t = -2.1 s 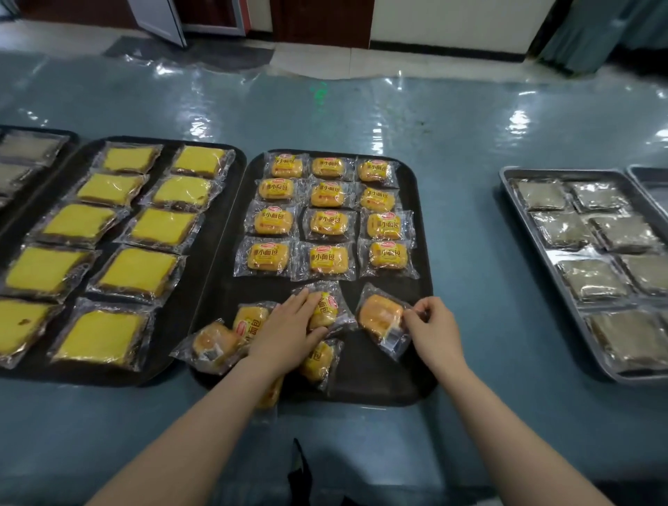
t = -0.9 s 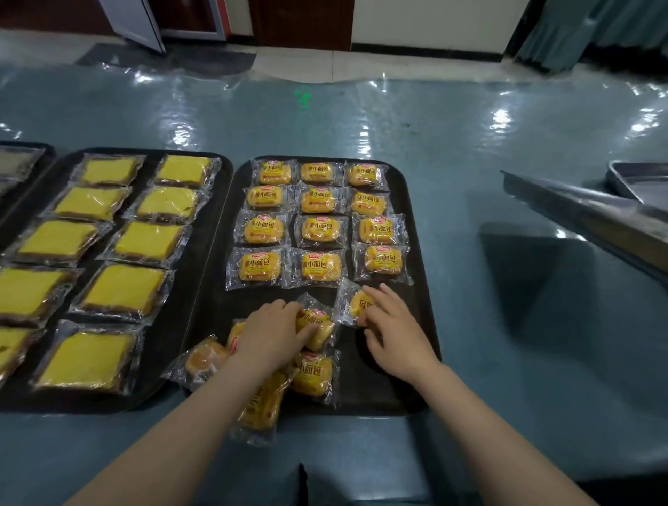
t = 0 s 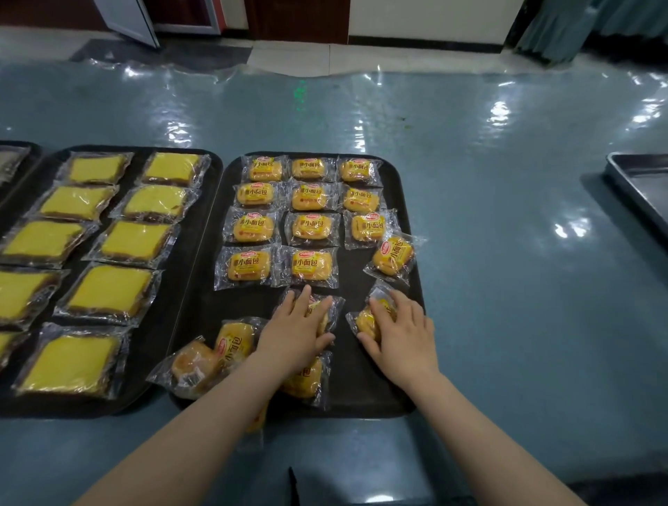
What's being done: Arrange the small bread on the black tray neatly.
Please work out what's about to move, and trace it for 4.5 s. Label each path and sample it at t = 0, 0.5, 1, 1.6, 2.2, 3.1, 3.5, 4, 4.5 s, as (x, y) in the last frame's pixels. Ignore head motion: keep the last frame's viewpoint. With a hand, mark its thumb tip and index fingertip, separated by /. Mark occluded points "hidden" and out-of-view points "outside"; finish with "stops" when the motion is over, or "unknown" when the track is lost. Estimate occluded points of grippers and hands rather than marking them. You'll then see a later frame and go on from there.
wrapped small yellow bread: (304, 378) (304, 378) (304, 378) (304, 378) (304, 378) (324, 371) (377, 367) (391, 362) (391, 362)
wrapped small yellow bread: (195, 366) (195, 366) (195, 366) (195, 366) (195, 366) (195, 366) (195, 366) (183, 372) (193, 370)
wrapped small yellow bread: (255, 414) (255, 414) (255, 414) (255, 414) (255, 414) (255, 414) (255, 414) (252, 394) (304, 389)
wrapped small yellow bread: (394, 255) (394, 255) (396, 243) (380, 256) (370, 258) (370, 264) stops
left hand: (333, 331)/(330, 290) (336, 323)/(315, 281) (334, 301)/(323, 260) (334, 302)/(322, 255) (276, 301)/(269, 263) (267, 378)/(258, 330) (279, 380)/(253, 325) (218, 363)/(221, 328) (224, 382)/(222, 336)
right hand: (360, 330)/(375, 296) (350, 311)/(376, 284) (387, 287)/(379, 260) (371, 269)/(375, 245) (351, 287)/(360, 250) (330, 384)/(310, 355) (347, 382)/(342, 349) (261, 379)/(271, 343) (307, 378)/(331, 367)

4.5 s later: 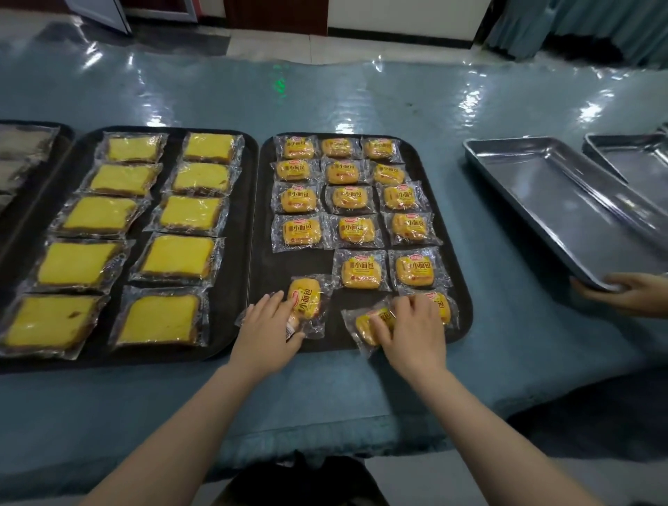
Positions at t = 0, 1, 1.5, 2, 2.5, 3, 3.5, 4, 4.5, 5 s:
wrapped small yellow bread: (305, 297) (305, 297) (297, 289) (295, 268) (304, 267) stops
wrapped small yellow bread: (267, 321) (268, 325) (265, 307) (269, 303) (280, 287) (291, 293) (298, 289) (304, 303) (300, 317) (305, 317)
wrapped small yellow bread: (376, 324) (361, 312) stops
left hand: (301, 327)/(292, 290) (302, 330)/(292, 290) (276, 310)/(264, 287) (280, 302)/(265, 280) (260, 273)/(277, 267) (265, 297)/(268, 285) (286, 287)/(274, 275) (272, 297)/(278, 297) (278, 299)/(271, 274) (331, 304)/(324, 269)
right hand: (376, 316)/(392, 309) (340, 313)/(346, 291) (310, 299)/(288, 277) (299, 282)/(288, 261) (291, 297)/(281, 267) (300, 300)/(309, 282) (303, 274)/(309, 270) (329, 308)/(338, 303) (351, 298)/(360, 262) (345, 289)/(352, 254)

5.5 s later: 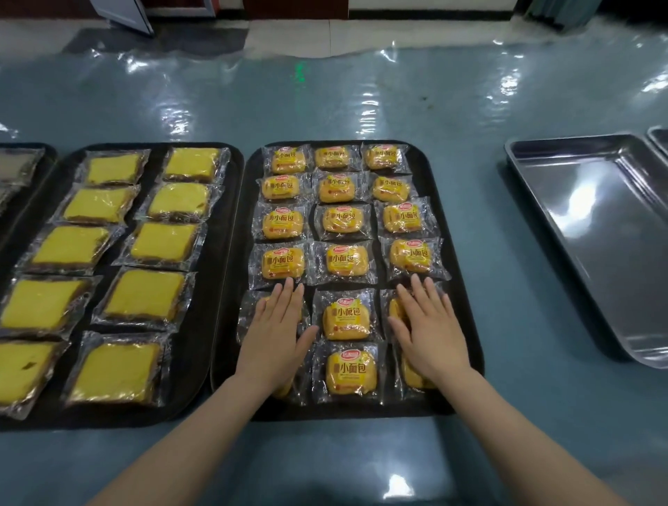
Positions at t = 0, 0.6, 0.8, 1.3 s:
left hand: (314, 322)/(297, 281) (336, 254)/(313, 217) (345, 244)/(320, 211) (338, 243)/(316, 207)
right hand: (392, 312)/(400, 280) (389, 231)/(393, 202) (384, 232)/(388, 206) (382, 209)/(388, 183)

